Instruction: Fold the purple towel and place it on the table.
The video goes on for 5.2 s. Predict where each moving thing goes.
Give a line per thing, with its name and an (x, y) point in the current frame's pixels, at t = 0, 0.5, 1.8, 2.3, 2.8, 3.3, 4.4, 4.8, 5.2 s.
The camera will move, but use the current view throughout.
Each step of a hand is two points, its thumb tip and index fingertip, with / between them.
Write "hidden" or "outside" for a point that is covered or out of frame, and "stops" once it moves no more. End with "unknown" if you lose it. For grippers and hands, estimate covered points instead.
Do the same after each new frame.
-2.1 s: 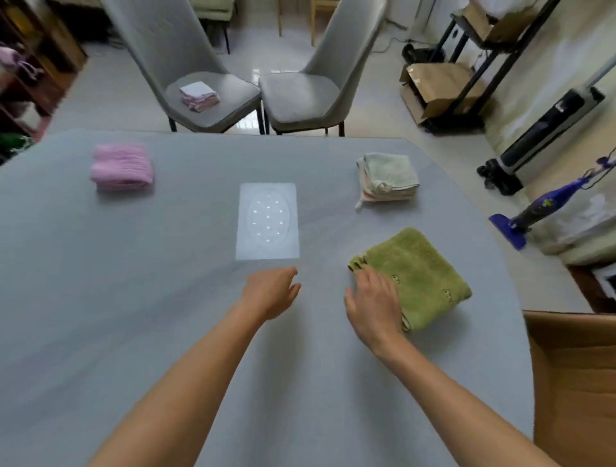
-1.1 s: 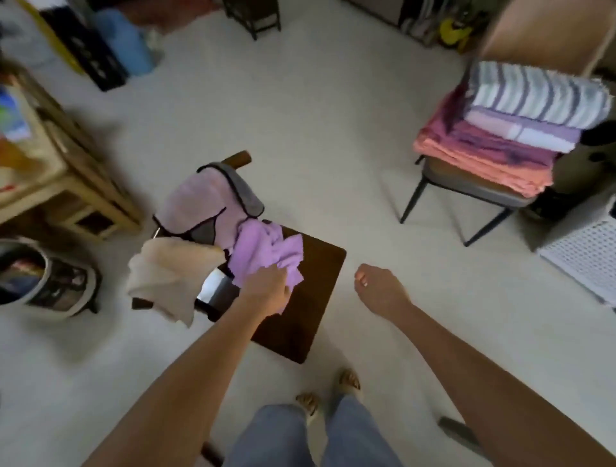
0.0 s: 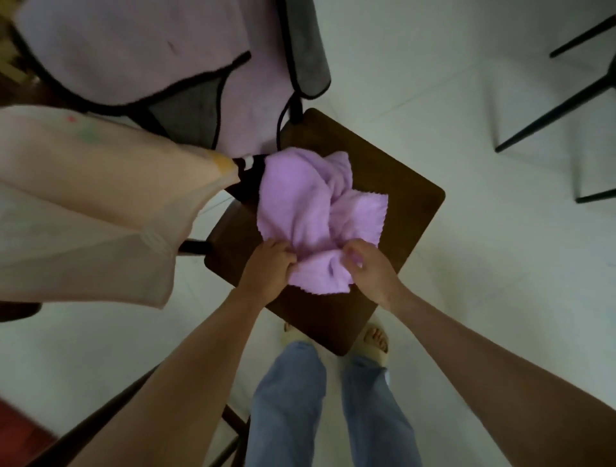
purple towel: (318, 220) (491, 325) outside hidden outside hidden outside outside outside
left hand: (293, 265)/(291, 267) (500, 286)/(508, 294) unknown
right hand: (345, 256)/(343, 263) outside unknown

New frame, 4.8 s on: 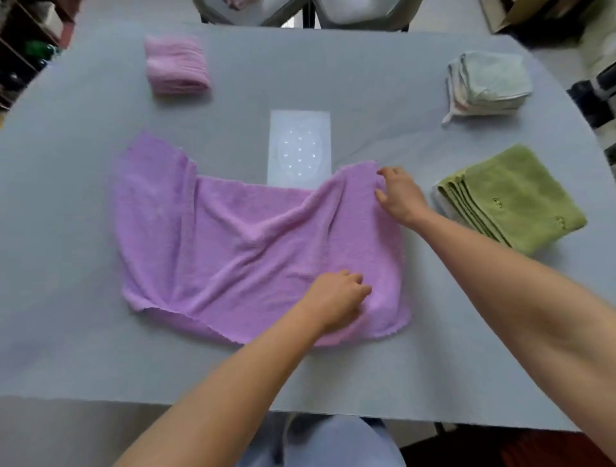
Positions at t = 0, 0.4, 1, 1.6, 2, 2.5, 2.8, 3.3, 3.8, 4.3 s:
purple towel: (265, 250) (271, 255) (296, 240) (239, 245) (204, 255) (208, 249) (197, 242) (185, 255) (264, 254) (255, 264)
left hand: (358, 302)/(360, 290) (386, 353)/(396, 314) (418, 270)/(420, 270) (200, 219)/(192, 223) (96, 268)/(96, 273) (105, 247)/(79, 254) (99, 247)/(93, 249) (152, 227)/(145, 221) (268, 314)/(290, 304) (198, 280)/(212, 276)
right hand: (379, 189)/(381, 173) (373, 192)/(373, 189) (425, 189)/(424, 184) (263, 150)/(254, 153) (141, 145)/(134, 147) (135, 159)/(138, 166) (126, 162)/(127, 165) (221, 191)/(216, 207) (311, 246)/(313, 245) (230, 237)/(244, 245)

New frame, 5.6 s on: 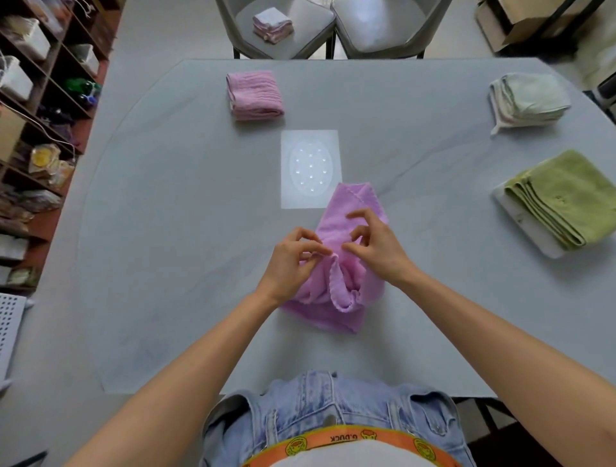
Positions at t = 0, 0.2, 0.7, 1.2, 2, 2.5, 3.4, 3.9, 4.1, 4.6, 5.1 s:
purple towel: (339, 270) (338, 267) (336, 268) (324, 266) (328, 128) (331, 98) (351, 122) (348, 107) (358, 151) (358, 79) (349, 132)
left hand: (321, 255)/(330, 251) (326, 241)/(322, 226) (330, 248)/(324, 227) (290, 202)/(297, 198) (222, 64)/(226, 56) (176, 19)/(197, 25) (231, 27)/(245, 30) (256, 64)/(246, 70) (275, 149)/(249, 144) (246, 16)/(256, 27) (274, 160)/(274, 156)
right hand: (345, 245)/(346, 224) (347, 240)/(346, 229) (328, 240)/(326, 236) (333, 235)/(336, 214) (435, 55)/(430, 63) (429, 12)/(424, 9) (488, 24)/(473, 37) (463, 43)/(456, 24) (449, 150)/(457, 144) (481, 3)/(460, 17) (432, 165)/(426, 170)

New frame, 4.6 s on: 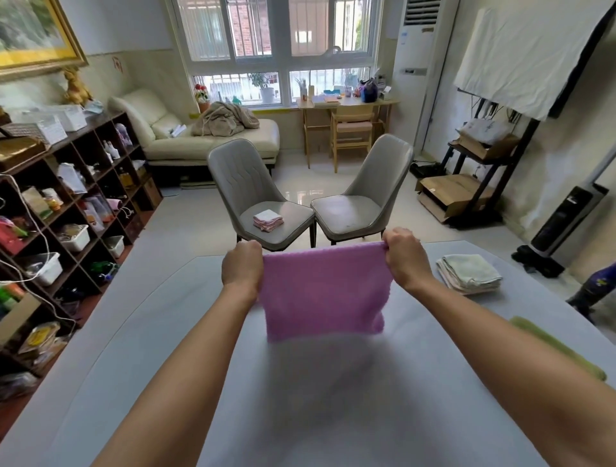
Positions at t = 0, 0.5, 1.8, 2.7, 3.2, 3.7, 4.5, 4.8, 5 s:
purple towel: (324, 291) (324, 323) (337, 396) (344, 387) (337, 392) stops
left hand: (246, 256)/(252, 259) (263, 350)/(263, 345) (277, 357)/(279, 357) (327, 356)/(327, 347) (346, 387)/(338, 359) (310, 386)/(300, 366) (272, 378)/(263, 397) (276, 373)/(272, 369) (272, 374)/(269, 376)
right hand: (397, 240)/(387, 246) (400, 344)/(396, 348) (379, 348)/(378, 355) (392, 358)/(400, 345) (370, 402)/(371, 378) (330, 393)/(333, 373) (319, 382)/(326, 359) (307, 379)/(310, 357) (339, 366)/(347, 345)

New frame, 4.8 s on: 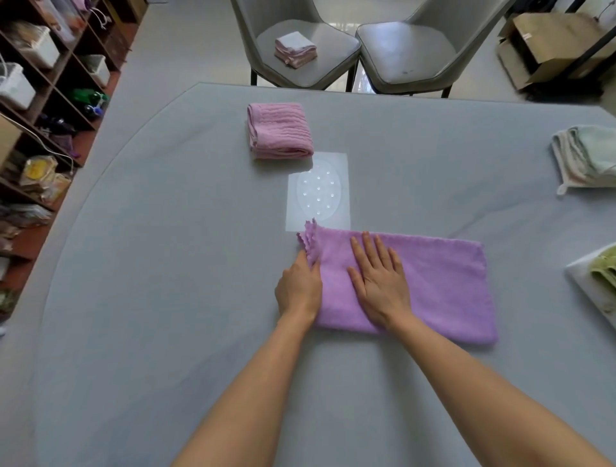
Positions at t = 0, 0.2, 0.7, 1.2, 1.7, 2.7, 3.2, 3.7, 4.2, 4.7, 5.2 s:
purple towel: (397, 286) (393, 283) (389, 284) (391, 287) (439, 294) (442, 304) (536, 308) (518, 321) (522, 313) (595, 315) (605, 347)
left hand: (315, 255)/(308, 248) (310, 256)/(303, 256) (301, 252)/(299, 266) (307, 247)/(304, 263) (457, 289)/(440, 250) (433, 271)/(408, 235) (487, 298)/(458, 284) (502, 316)/(476, 318) (461, 313)/(501, 290) (555, 258)/(503, 250) (551, 279)/(580, 301)
right hand: (353, 266)/(356, 241) (397, 257)/(407, 232) (372, 251)/(383, 229) (361, 311)/(372, 284) (481, 265)/(457, 270) (449, 280)/(449, 276) (554, 285)/(535, 272) (559, 290)/(557, 292) (567, 304)/(563, 319) (601, 294)/(597, 259) outside

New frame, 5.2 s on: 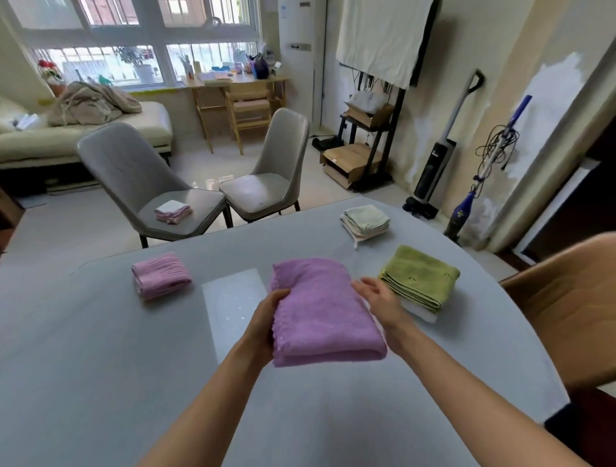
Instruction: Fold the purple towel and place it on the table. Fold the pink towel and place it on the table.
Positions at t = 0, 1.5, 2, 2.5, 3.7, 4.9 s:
purple towel: (322, 313) (431, 260) (431, 260) (431, 260) hidden hidden
left hand: (296, 294)/(306, 297) (422, 250)/(399, 243) (419, 272)/(393, 261) (443, 270)/(429, 269) unknown
right hand: (348, 282)/(347, 283) (419, 246)/(405, 236) (417, 264)/(404, 249) (468, 268)/(461, 261) unknown

